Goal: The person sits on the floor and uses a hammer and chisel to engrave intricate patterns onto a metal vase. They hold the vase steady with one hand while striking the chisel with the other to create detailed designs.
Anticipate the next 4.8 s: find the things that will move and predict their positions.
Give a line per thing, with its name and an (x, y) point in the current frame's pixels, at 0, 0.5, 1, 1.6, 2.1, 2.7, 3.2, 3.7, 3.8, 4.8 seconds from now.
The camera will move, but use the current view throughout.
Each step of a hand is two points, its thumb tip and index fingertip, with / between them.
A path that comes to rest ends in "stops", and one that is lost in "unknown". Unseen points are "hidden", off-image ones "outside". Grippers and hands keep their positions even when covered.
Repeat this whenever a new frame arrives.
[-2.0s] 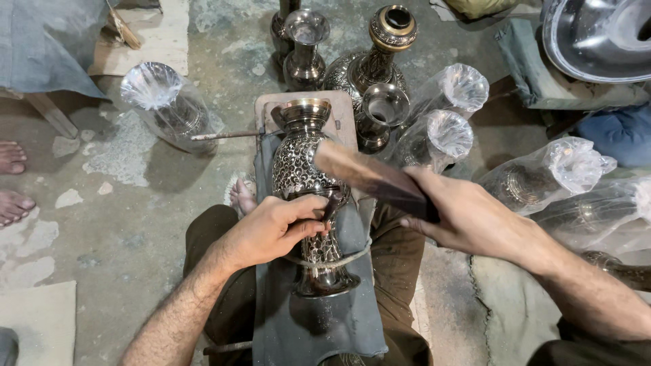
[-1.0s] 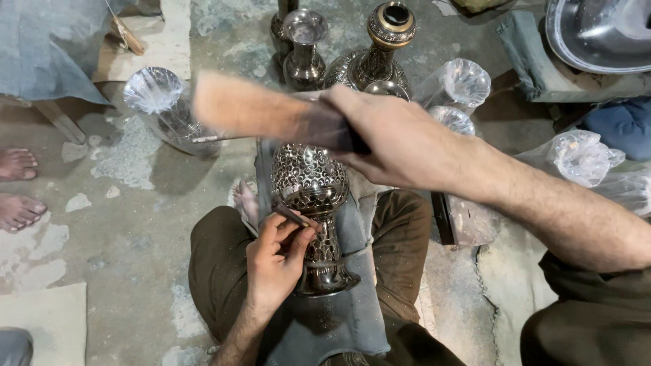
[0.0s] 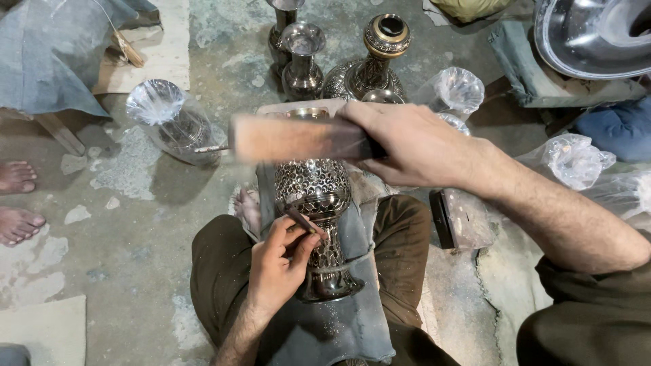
wooden mallet stick: (346, 139) (366, 152) (389, 144) (346, 162) (382, 165) (358, 137) (368, 157) (372, 148) (380, 133) (381, 160)
small metal chisel: (304, 223) (306, 221) (310, 221) (301, 227) (310, 213) stops
left hand: (315, 236)/(308, 222) (316, 238)/(308, 220) (317, 235)/(314, 222) (312, 238)/(303, 228) (316, 236)/(314, 222) (318, 235)/(317, 213) stops
right hand: (357, 163)/(350, 132) (373, 160)/(352, 140) (395, 154)/(366, 132) (354, 166)/(346, 153) (397, 178)/(391, 152) (352, 170)/(345, 144) (376, 170)/(367, 157) (374, 172)/(370, 154) (381, 173)/(373, 153) (395, 175)/(388, 150)

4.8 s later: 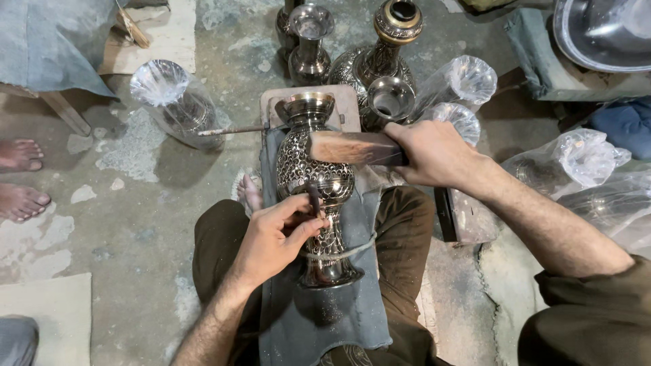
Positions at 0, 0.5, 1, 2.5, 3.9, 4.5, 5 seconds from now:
wooden mallet stick: (387, 149) (372, 136) (371, 113) (387, 241) (404, 231) (382, 192) (362, 153)
small metal chisel: (314, 201) (310, 197) (311, 196) (281, 230) (268, 205) (293, 219) (301, 220)
left hand: (317, 223)/(316, 202) (316, 220)/(317, 205) (318, 220)/(317, 208) (283, 242)/(289, 235) (282, 222)/(279, 205) (310, 235)/(303, 215) (314, 234)/(302, 213)
right hand: (400, 165)/(394, 140) (383, 149)/(383, 131) (371, 144)/(371, 123) (365, 269)/(368, 240) (380, 241)/(386, 229) (388, 212)/(385, 188) (385, 161)/(364, 134)

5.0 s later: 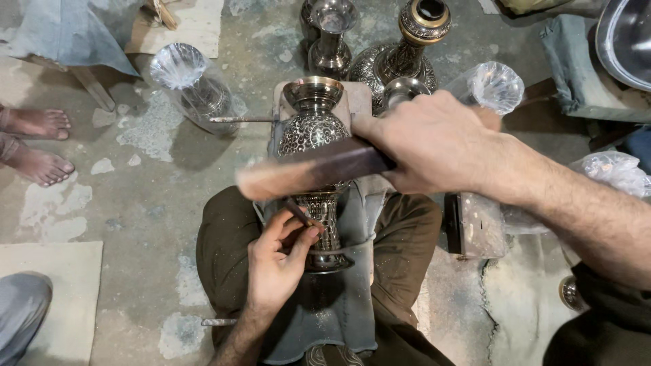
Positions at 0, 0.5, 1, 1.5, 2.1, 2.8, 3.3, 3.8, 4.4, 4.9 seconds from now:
wooden mallet stick: (368, 155) (380, 147) (348, 142) (312, 103) (342, 155) (341, 155) (339, 141) (370, 157) (387, 147) (344, 149)
left hand: (313, 230)/(304, 208) (314, 229)/(309, 207) (316, 231)/(306, 212) (313, 231)/(305, 209) (313, 228)/(306, 204) (312, 227)/(308, 205) (314, 226)/(312, 204) (312, 227)/(311, 204) (314, 230)/(312, 212) (313, 235)/(308, 220)
right hand: (390, 165)/(371, 136) (388, 151)/(374, 131) (379, 156)/(354, 137) (337, 158)/(328, 135) (354, 157)/(342, 144) (362, 158)/(345, 142) (372, 162)/(356, 139) (392, 166)/(378, 144) (402, 157)/(396, 136) (365, 167)/(356, 142)

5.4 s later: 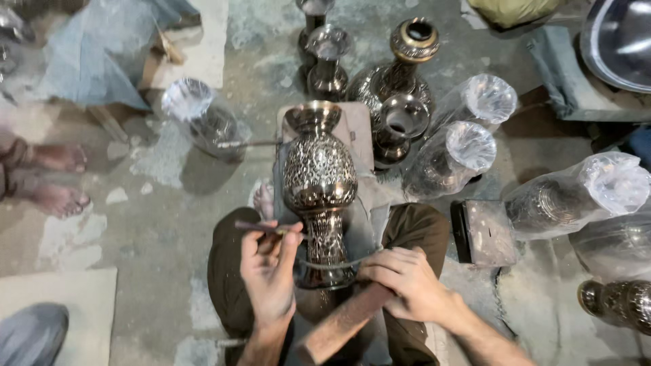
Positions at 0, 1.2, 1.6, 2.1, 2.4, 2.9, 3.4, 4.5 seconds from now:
wooden mallet stick: (361, 308) (407, 246) (379, 235) (429, 237) (393, 205) (405, 172) (415, 170) (406, 159)
small metal chisel: (263, 229) (271, 249) (279, 253) (306, 209) (324, 204) (320, 209) stops
left hand: (290, 236)/(275, 222) (273, 262)/(275, 240) (274, 272)/(277, 254) (316, 229)/(311, 214) (330, 222)/(324, 203) (326, 221)/(319, 202) (326, 222)/(318, 203) (322, 219)/(312, 196)
right hand: (379, 296)/(362, 272) (384, 274)/(381, 246) (364, 269)/(365, 238) (415, 246)/(422, 225) (398, 230)/(396, 185) (403, 191)/(389, 144) (403, 189)/(392, 146) (403, 175)/(388, 132)

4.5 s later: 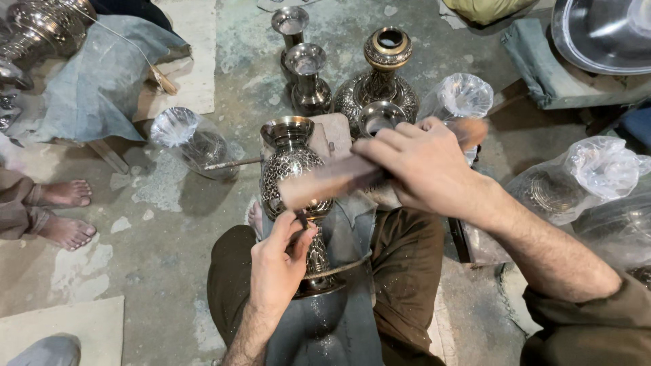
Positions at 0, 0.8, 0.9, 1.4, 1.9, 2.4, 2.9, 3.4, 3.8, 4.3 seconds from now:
wooden mallet stick: (382, 164) (362, 152) (377, 160) (377, 166) (369, 170) (375, 168) (382, 163) (374, 171) (370, 160) (384, 183)
small metal chisel: (303, 220) (298, 213) (300, 219) (300, 221) (301, 218) (304, 219) (301, 219) (304, 219) (301, 222) (226, 227)
left hand: (310, 231)/(297, 208) (309, 231)/(297, 210) (308, 231)/(297, 209) (310, 233)/(295, 212) (311, 235)/(297, 213) (312, 234)/(301, 211) (310, 234)/(299, 210) (310, 236)/(301, 213) (309, 241)/(301, 217) (251, 235)/(235, 220)
right hand: (383, 180)/(361, 140) (372, 174)/(358, 126) (382, 177)/(355, 137) (366, 187)/(350, 139) (372, 194)/(353, 147) (372, 196)/(357, 149) (374, 185)/(355, 145) (377, 192)/(357, 143) (369, 193)/(355, 141) (390, 199)/(381, 158)

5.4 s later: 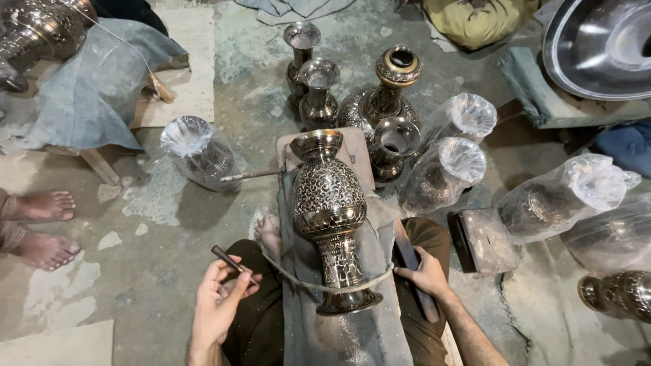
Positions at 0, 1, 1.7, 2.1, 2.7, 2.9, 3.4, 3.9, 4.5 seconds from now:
wooden mallet stick: (415, 271) (381, 310) (404, 205) (386, 163) (397, 170) (399, 169) (372, 165) (358, 152) (367, 152)
small metal chisel: (233, 263) (277, 253) (317, 239) stops
left hand: (248, 268)/(243, 252) (299, 258)/(283, 246) (331, 255)/(322, 238) (332, 253)/(319, 225) stops
right hand: (384, 264)/(402, 233) (387, 315)/(383, 283) (403, 236)/(404, 199) (389, 189)/(384, 159) (400, 184)/(389, 166) (396, 184)/(382, 162) (379, 185)/(372, 164) (379, 180)/(367, 156) (374, 181)/(370, 157)

